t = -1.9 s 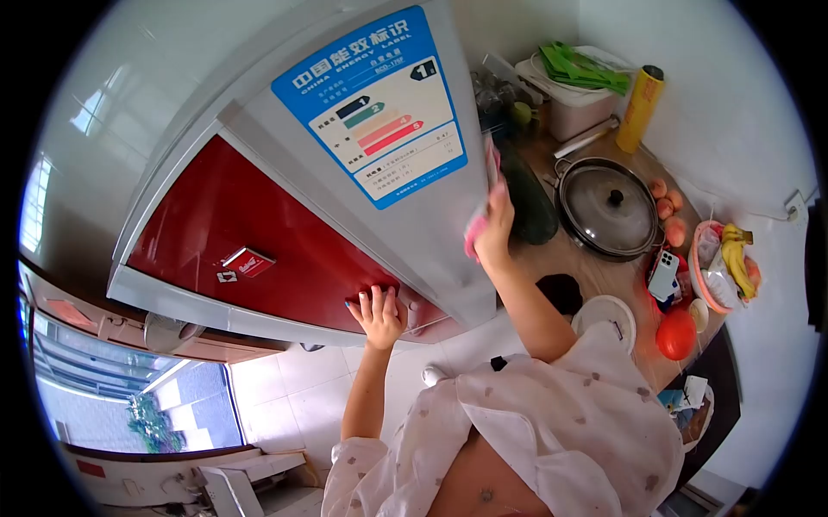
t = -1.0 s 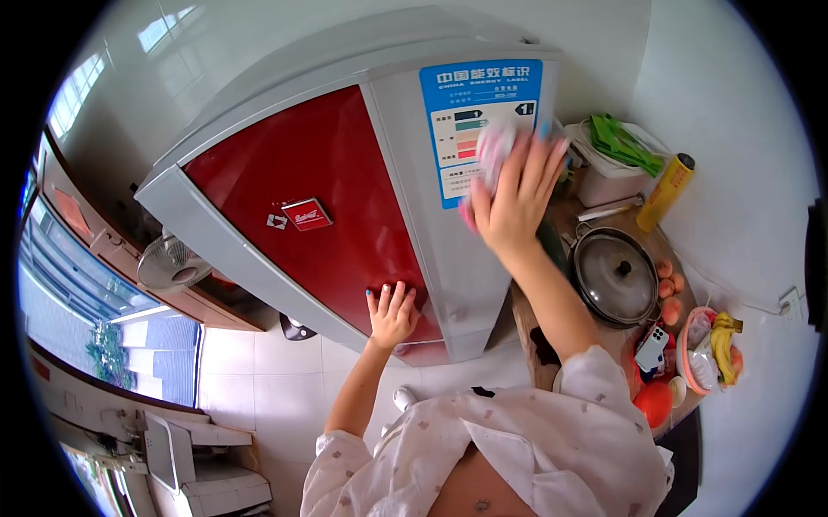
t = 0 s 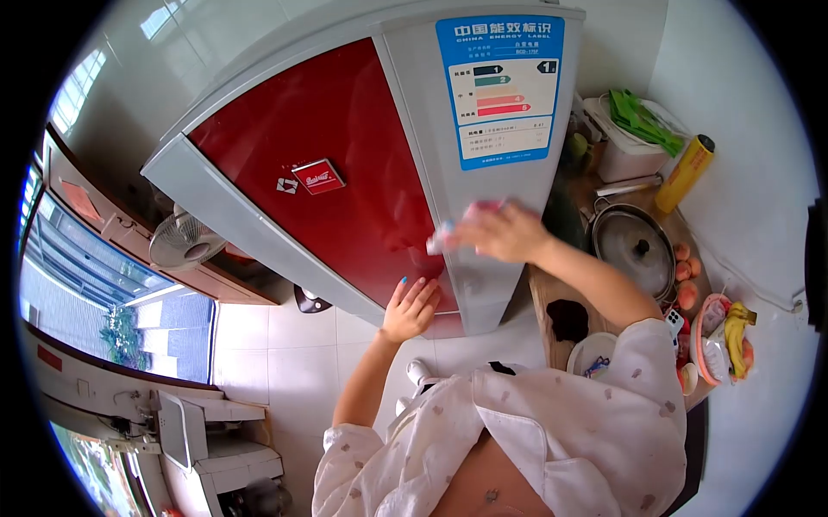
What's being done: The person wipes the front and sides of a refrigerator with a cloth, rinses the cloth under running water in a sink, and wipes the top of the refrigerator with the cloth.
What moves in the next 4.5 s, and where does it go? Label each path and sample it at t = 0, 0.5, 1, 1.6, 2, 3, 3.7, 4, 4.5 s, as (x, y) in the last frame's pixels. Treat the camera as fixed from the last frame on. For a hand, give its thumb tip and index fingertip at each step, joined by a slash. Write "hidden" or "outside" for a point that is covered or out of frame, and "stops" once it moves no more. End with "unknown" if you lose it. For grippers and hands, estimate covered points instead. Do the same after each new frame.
pink and white cloth: (466, 222) (470, 278) (463, 241) (480, 255) (478, 249) (487, 269) (479, 291) (469, 274) (445, 280)
left hand: (428, 304)/(430, 299) (403, 304)/(409, 294) (419, 309)/(428, 295) (447, 321)/(456, 310) (442, 325)/(448, 316) (444, 306)/(445, 301) (444, 303)/(443, 300) (435, 313)/(439, 313) (405, 327)/(406, 328)
right hand: (474, 239)/(446, 234) (474, 282)/(448, 294) (461, 260)/(446, 248) (468, 269)/(451, 259) (467, 263)/(455, 252) (475, 268)/(486, 264) (468, 294)/(477, 286) (459, 278)/(474, 270) (435, 278)/(445, 274)

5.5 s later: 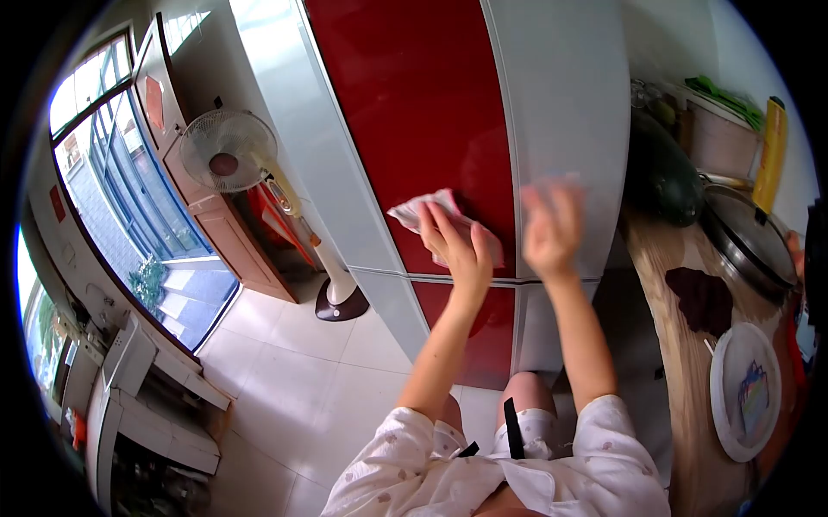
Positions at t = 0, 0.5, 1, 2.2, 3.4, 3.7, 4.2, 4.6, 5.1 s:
pink and white cloth: (441, 218) (381, 77) (333, 47) (399, 36) (372, 188) (305, 93) (309, 131) (390, 271) (411, 281)
left hand: (472, 224)/(429, 204) (456, 122)/(427, 63) (401, 38)/(365, 2) (485, 52)/(475, 12) (391, 211)/(385, 178) (315, 88)/(286, 69) (315, 130)/(289, 102) (391, 279)/(402, 267) (427, 299)/(417, 276)
right hand: (531, 211)/(536, 187) (605, 166)/(630, 146) stops

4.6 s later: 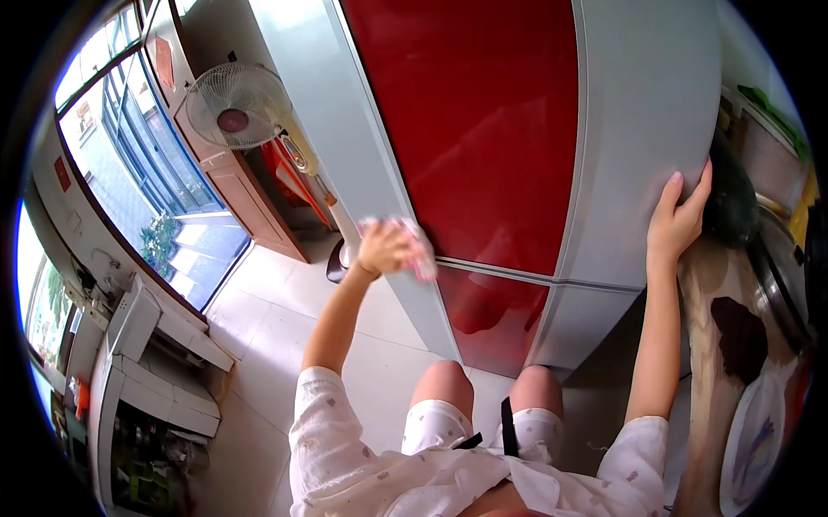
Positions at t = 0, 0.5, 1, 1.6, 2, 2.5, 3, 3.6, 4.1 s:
pink and white cloth: (408, 247) (430, 260) (490, 255) (536, 245) (463, 252) (587, 285) (684, 192) (624, 136) (578, 310)
left hand: (408, 256)/(422, 244) (447, 281)/(438, 257) (511, 275)/(498, 245) (555, 275)/(532, 232) (478, 271)/(457, 236) (566, 307)/(606, 298) (669, 229)/(689, 194) (624, 177)/(635, 114) (540, 333)/(564, 318)

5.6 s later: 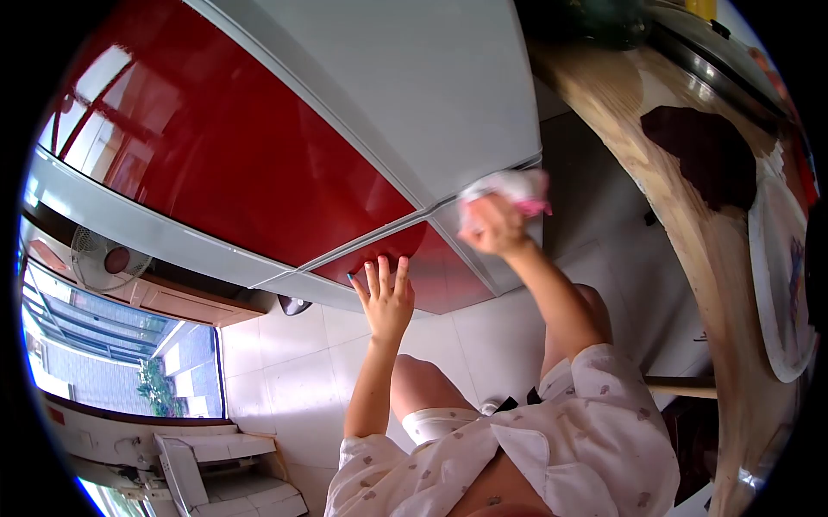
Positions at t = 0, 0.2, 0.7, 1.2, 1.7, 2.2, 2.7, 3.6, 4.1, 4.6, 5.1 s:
pink and white cloth: (505, 194) (491, 201) (518, 189) (543, 184) (499, 205) (538, 183) (528, 256) (525, 234) (516, 207) (512, 197) (518, 279)
right hand: (460, 225)/(464, 205) (438, 237)/(437, 216) (467, 213)/(477, 193) (494, 206)/(510, 176) (435, 232)/(470, 195) (461, 188)/(526, 160) (551, 244)/(541, 235) (532, 220)/(550, 200) (529, 185)/(543, 169) (523, 181)/(543, 164) (543, 259)/(535, 249)

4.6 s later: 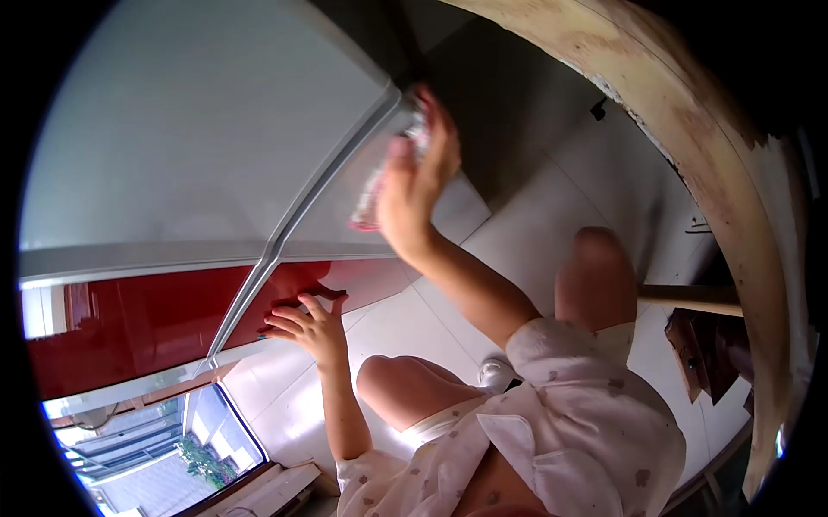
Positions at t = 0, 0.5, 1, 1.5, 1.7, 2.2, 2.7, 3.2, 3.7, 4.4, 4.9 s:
pink and white cloth: (391, 168) (471, 225) (426, 199) (341, 230) (296, 294) (276, 291) (287, 278) (261, 310) (256, 318) (261, 310) (239, 335)
left hand: (341, 292)/(292, 291) (343, 293)/(294, 296) (343, 295)/(295, 292) (317, 315)/(278, 323) (309, 337)/(273, 341) (325, 336)/(288, 336) unknown
right hand: (398, 138)/(423, 97) (491, 193)/(478, 183) (418, 184)/(458, 154) (336, 272)/(312, 265) (312, 310)/(277, 326) (289, 309)/(255, 317) (298, 306)/(273, 307) (284, 322)/(255, 325) (275, 332)/(245, 341) (288, 320)/(254, 323) (260, 355)/(231, 359)

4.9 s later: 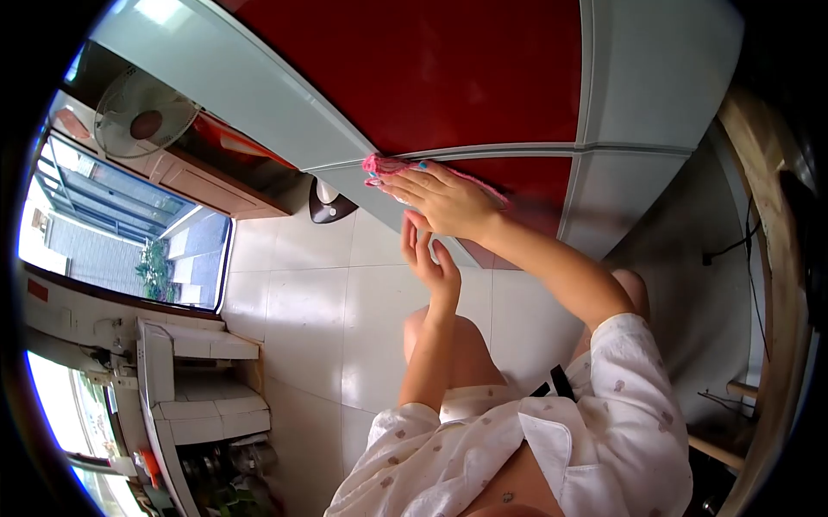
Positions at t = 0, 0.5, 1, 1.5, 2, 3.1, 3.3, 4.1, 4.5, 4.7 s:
pink and white cloth: (411, 174) (403, 176) (343, 183) (347, 186) (383, 172) (407, 212) (377, 178) (425, 211) (447, 236) (399, 180)
left hand: (436, 240)/(427, 222) (408, 215)/(385, 181) (358, 173)/(323, 175) (372, 178)/(334, 179) (443, 180)/(393, 154) (415, 200)/(391, 209) (430, 167)/(372, 167) (461, 209)/(430, 195) (471, 238)/(453, 230) (442, 181)/(423, 168)
right hand: (407, 206)/(382, 185) (411, 211)/(387, 188) (500, 154)/(486, 142) (506, 164)/(479, 147) (505, 167)/(479, 146) (497, 162)/(475, 145) (498, 162)/(475, 143) (498, 160)/(478, 144) (506, 165)/(480, 149) (573, 153)/(541, 128)

